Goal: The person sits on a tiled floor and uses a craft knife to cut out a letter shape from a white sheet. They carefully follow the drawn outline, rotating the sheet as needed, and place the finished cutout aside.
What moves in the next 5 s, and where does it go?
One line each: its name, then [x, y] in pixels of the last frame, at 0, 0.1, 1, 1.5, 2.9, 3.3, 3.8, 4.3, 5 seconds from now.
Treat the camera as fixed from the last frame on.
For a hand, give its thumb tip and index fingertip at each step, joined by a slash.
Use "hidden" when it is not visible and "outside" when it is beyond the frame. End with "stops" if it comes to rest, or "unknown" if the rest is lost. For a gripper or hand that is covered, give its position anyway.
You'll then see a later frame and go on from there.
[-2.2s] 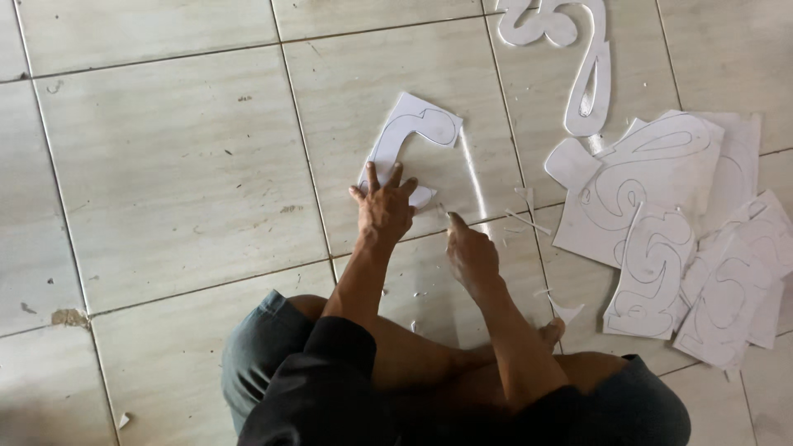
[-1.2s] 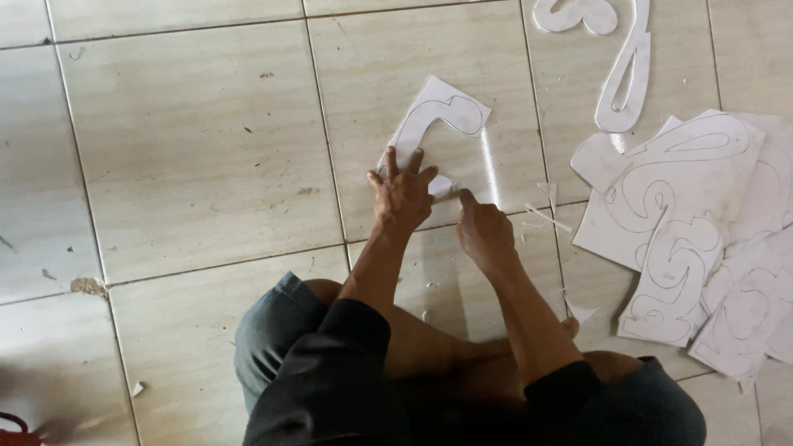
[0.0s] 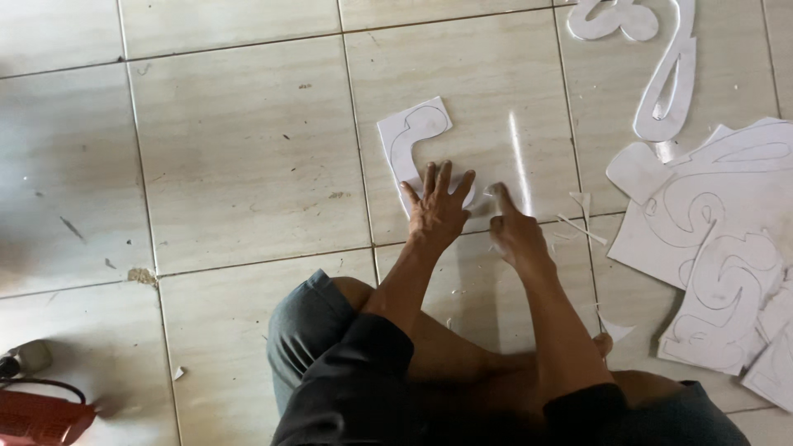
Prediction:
white letter-shaped sheet: [409, 167] [409, 169] [414, 168] [418, 168] [420, 190] stops
craft knife: [493, 193] [507, 205] [487, 188] [488, 191] [509, 191] [480, 191] [479, 187] [477, 189] [479, 199]
left hand: [466, 214]/[473, 176] [462, 212]/[461, 179] [459, 215]/[463, 186] [458, 214]/[462, 186] [447, 203]/[444, 176] [444, 204]/[447, 179] [446, 204]/[449, 179] stops
right hand: [495, 220]/[489, 186] [508, 220]/[506, 192] [493, 206]/[486, 188] [493, 211]/[488, 192] [508, 203]/[505, 183] [480, 218]/[482, 189] [484, 203]/[483, 187] [485, 208]/[482, 192] [489, 222]/[483, 204]

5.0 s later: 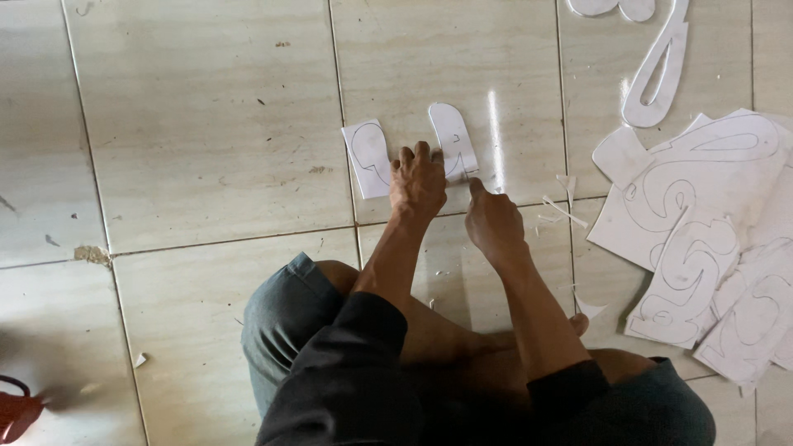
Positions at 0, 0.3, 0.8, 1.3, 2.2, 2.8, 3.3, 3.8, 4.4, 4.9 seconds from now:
white letter-shaped sheet: [414, 167] [415, 167] [414, 166] [414, 165] [412, 165] [426, 131] [423, 134] stops
craft knife: [471, 181] [472, 188] [473, 168] [471, 166] [485, 211] [460, 190] [453, 187] [453, 192] [472, 210] [453, 191]
left hand: [440, 184]/[436, 158] [441, 185]/[438, 159] [440, 184]/[436, 159] [442, 183]/[437, 159] [436, 182]/[436, 159] [421, 163]/[448, 146] [423, 160]/[449, 145] [422, 160]/[444, 146] stops
right hand: [480, 205]/[474, 186] [480, 213]/[476, 191] [476, 185]/[474, 169] [474, 180]/[473, 168] [488, 218]/[484, 205] [471, 209]/[462, 189] [463, 207]/[457, 192] [470, 213]/[460, 201] [490, 230]/[479, 217] [460, 206]/[457, 196]

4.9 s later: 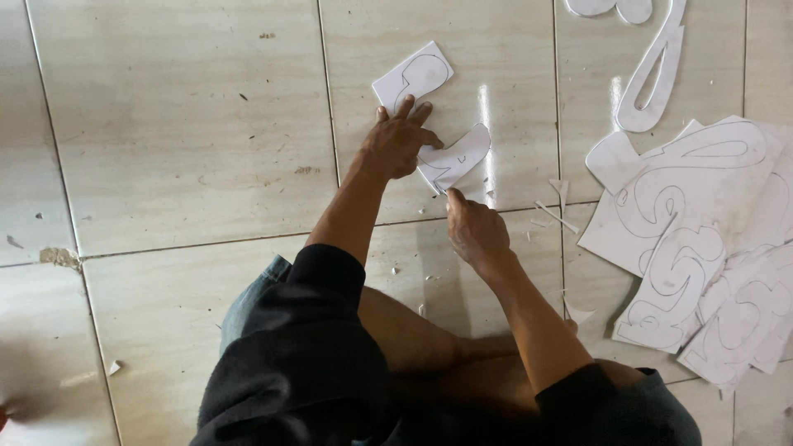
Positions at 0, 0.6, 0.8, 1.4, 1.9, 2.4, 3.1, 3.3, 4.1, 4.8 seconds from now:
white letter-shaped sheet: [414, 134] [414, 135] [414, 134] [415, 133] [414, 132] [411, 136] [446, 183] stops
craft knife: [447, 193] [446, 198] [451, 203] [449, 195] [450, 199] [525, 178] [492, 168] [487, 160] [481, 153] [479, 153]
left hand: [412, 159]/[437, 147] [414, 157]/[440, 148] [414, 157]/[440, 149] [414, 160]/[439, 147] [415, 158]/[439, 147] [434, 165]/[435, 140] [434, 207]/[453, 141] [433, 228]/[457, 154] [426, 230]/[454, 154] [425, 232]/[452, 155]
right hand: [455, 208]/[452, 197] [461, 218]/[455, 207] [467, 224]/[459, 214] [456, 208]/[455, 201] [467, 223]/[461, 213] [528, 196]/[526, 192] [494, 184]/[488, 167] [490, 177]/[483, 161] [492, 170]/[485, 162] [489, 173]/[485, 169]

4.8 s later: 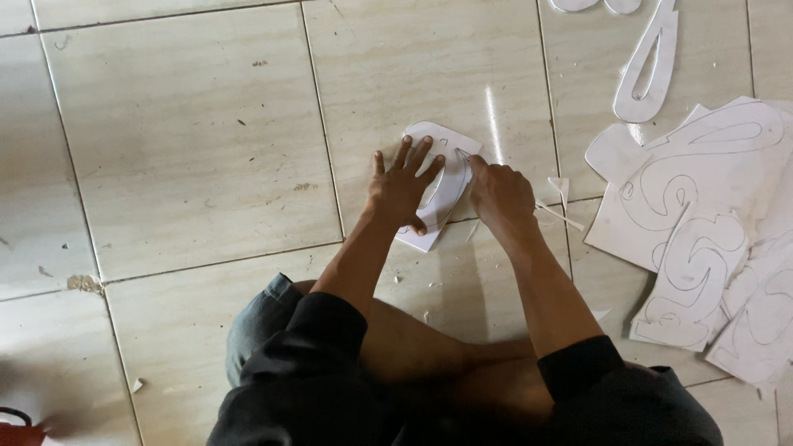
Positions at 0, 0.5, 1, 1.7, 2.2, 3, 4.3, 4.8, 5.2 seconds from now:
craft knife: [467, 156] [470, 159] [471, 168] [473, 179] [471, 188] [471, 158] [470, 159] [473, 179] [472, 195]
right hand: [478, 175]/[475, 171] [485, 181]/[481, 170] [485, 183]/[481, 179] [477, 200]/[476, 193] [474, 202]/[474, 195] [479, 180]/[474, 162] [488, 181]/[484, 174] [478, 198]/[476, 196] [475, 216]/[476, 207]

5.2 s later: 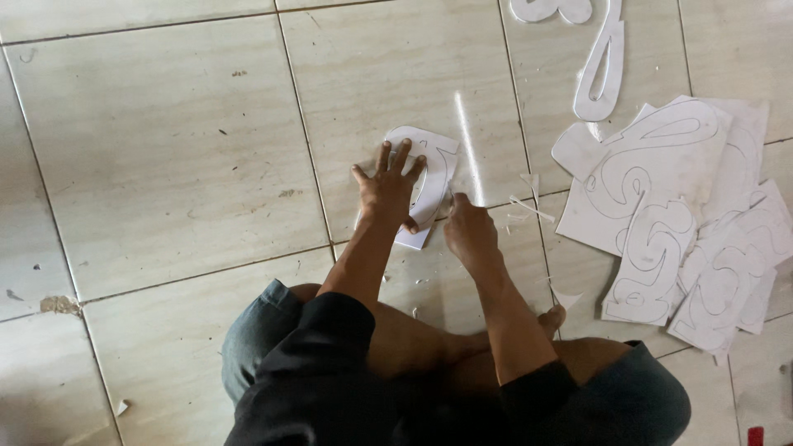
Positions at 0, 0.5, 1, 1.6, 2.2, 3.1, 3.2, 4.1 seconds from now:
white letter-shaped sheet: [420, 186] [423, 189] [423, 187] [456, 195] [447, 183] [414, 167] stops
craft knife: [452, 197] [466, 168] [476, 157] [529, 167] [557, 167] [447, 160] [444, 154] [439, 143]
pointed white offcut: hidden hidden hidden [483, 174] [541, 164] [566, 166] stops
left hand: [413, 237]/[422, 162] [416, 238]/[425, 164] [419, 237]/[426, 162] [451, 158]/[425, 119] [433, 147]/[406, 127] [412, 240]/[421, 165] [411, 243]/[423, 170] [402, 230]/[422, 160]
right hand: [456, 216]/[456, 207] [450, 177]/[465, 158] [451, 160]/[463, 158] [501, 168]/[502, 170] [529, 163]/[562, 146] [449, 176]/[444, 158] [444, 168]/[443, 153] [449, 157]/[443, 154]

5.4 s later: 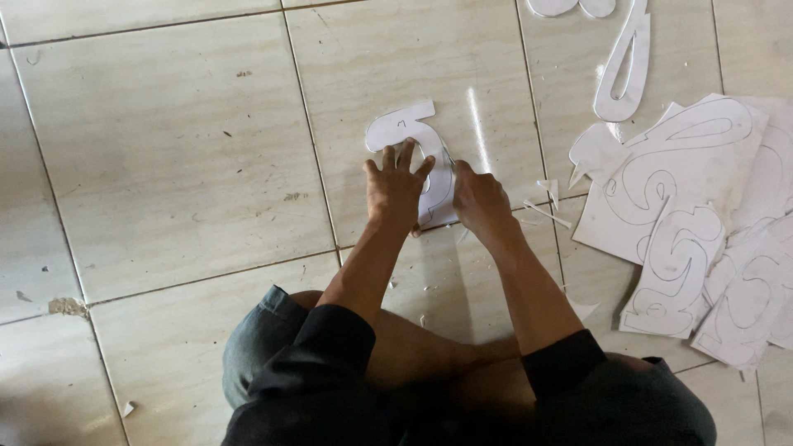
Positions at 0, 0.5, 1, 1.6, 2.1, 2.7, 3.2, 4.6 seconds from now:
craft knife: [454, 165] [456, 173] [459, 185] [463, 201] [483, 161] [452, 147] [456, 167] [465, 156]
left hand: [403, 220]/[431, 165] [404, 222]/[432, 164] [404, 220]/[435, 166] [407, 220]/[436, 167] [408, 231]/[435, 166] [409, 229]/[434, 164] [405, 222]/[435, 165] [437, 233]/[426, 164]
right hand: [463, 188]/[458, 178] [466, 197]/[462, 183] [466, 211]/[464, 192] [464, 222]/[464, 210] [484, 179]/[481, 168] [461, 162]/[460, 167] [462, 185]/[461, 185] [465, 165]/[470, 165]

